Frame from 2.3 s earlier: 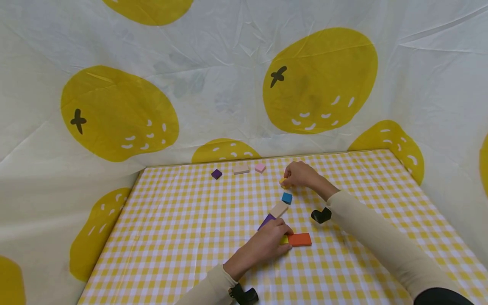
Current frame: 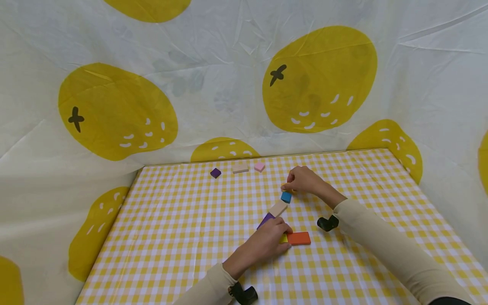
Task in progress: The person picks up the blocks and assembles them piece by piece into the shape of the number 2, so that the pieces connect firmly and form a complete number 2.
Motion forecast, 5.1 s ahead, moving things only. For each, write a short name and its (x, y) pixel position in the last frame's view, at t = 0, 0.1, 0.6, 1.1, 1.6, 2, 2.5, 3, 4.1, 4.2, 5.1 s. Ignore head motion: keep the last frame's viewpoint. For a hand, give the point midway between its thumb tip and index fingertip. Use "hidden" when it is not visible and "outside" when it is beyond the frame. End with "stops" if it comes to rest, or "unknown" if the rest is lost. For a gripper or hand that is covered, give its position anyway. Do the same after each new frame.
small pink block: (259, 167) (259, 167) (259, 167) (259, 167) (259, 167) (258, 166) (258, 167) (266, 170) (275, 177) (275, 177) (279, 179)
right hand: (291, 189) (291, 189) (291, 185) (283, 172) (272, 167) (265, 166) (261, 167) (269, 170) (280, 177) (280, 178) (284, 179)

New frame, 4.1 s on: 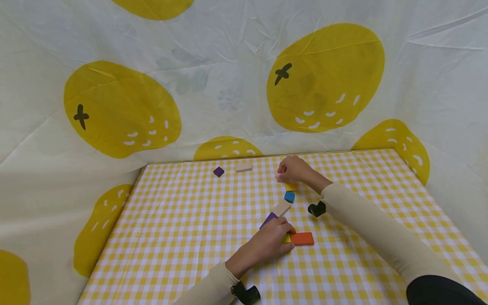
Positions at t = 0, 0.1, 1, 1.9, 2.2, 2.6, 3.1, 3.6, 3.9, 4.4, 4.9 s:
plain wooden rectangular block: (243, 167) (243, 167) (243, 167) (243, 167) (243, 167) (243, 167) (243, 167) (243, 167) (243, 167) (252, 171) (260, 172)
right hand: (283, 177) (284, 177) (287, 179) (288, 179) (288, 177) (278, 169) (260, 163) (248, 164) (248, 166) (258, 169) (267, 171)

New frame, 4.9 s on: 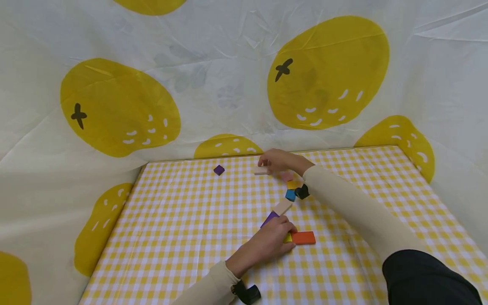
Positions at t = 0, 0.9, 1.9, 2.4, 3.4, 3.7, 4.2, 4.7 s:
plain wooden rectangular block: (261, 170) (269, 170) (273, 170) stops
right hand: (268, 170) (274, 170) (277, 171) (277, 171) (272, 167) (261, 165) (246, 163) (233, 165)

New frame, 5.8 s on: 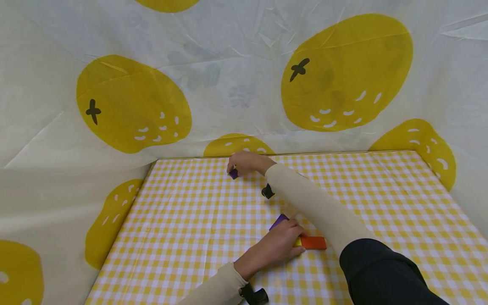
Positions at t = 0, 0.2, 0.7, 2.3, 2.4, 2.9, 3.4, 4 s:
small dark purple block: (233, 173) (236, 173) (250, 172) (270, 170) stops
right hand: (237, 174) (240, 175) (254, 174) (274, 173) (274, 173) (275, 173) (275, 173) (276, 165)

